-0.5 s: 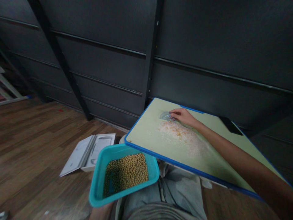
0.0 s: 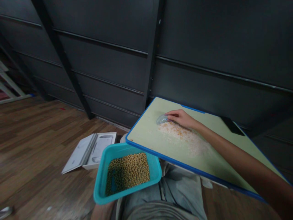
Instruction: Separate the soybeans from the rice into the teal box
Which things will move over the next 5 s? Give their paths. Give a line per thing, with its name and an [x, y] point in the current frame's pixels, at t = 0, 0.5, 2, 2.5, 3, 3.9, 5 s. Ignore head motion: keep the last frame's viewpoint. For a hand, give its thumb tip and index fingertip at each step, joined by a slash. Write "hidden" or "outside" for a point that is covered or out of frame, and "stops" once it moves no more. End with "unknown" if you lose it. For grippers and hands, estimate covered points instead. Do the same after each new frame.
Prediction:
clear plastic protractor: [162, 119] [161, 120] [151, 130] [146, 133] [143, 135] [152, 113] [156, 124]
right hand: [167, 118]/[164, 117] [167, 117]/[163, 116] [157, 131]/[153, 128] [153, 134]/[149, 131] [149, 136]/[145, 132] [158, 114]/[154, 113] [160, 120]/[157, 121]

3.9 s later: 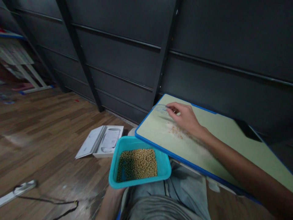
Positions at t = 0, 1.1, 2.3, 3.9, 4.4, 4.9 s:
clear plastic protractor: [163, 109] [165, 120] [173, 116] [147, 129] [145, 137] [148, 130]
right hand: [168, 111]/[164, 109] [169, 117]/[166, 117] [178, 116]/[175, 114] [155, 130]/[150, 129] [154, 139]/[148, 137] [153, 130]/[150, 128]

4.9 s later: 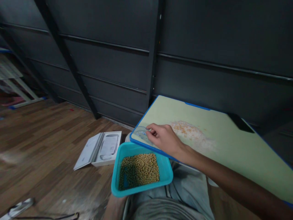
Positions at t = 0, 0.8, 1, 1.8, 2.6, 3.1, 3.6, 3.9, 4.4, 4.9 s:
clear plastic protractor: [142, 133] [168, 124] [167, 126] [163, 130] [162, 132] [158, 134] [156, 136] [157, 136] [167, 126] [164, 130]
right hand: [147, 133]/[145, 131] [175, 125]/[172, 123] [174, 126]/[170, 124] [171, 129]/[166, 126] [169, 131]/[164, 128] [166, 134]/[161, 130] [166, 136]/[160, 133] [166, 137]/[160, 133] [174, 127]/[170, 124] [171, 130]/[167, 127]

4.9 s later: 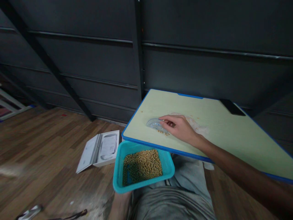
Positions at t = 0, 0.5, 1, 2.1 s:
teal plastic box of soybeans: [143, 166] [143, 167] [147, 167] [137, 164]
clear plastic protractor: [156, 124] [152, 128] [147, 135] [132, 116]
left hand: [124, 168]/[126, 159] [121, 168]/[127, 156] [127, 165]/[132, 163] [119, 166]/[119, 161]
right hand: [162, 123]/[158, 121] [160, 127]/[155, 124] [156, 135]/[150, 132] [139, 113]/[137, 114]

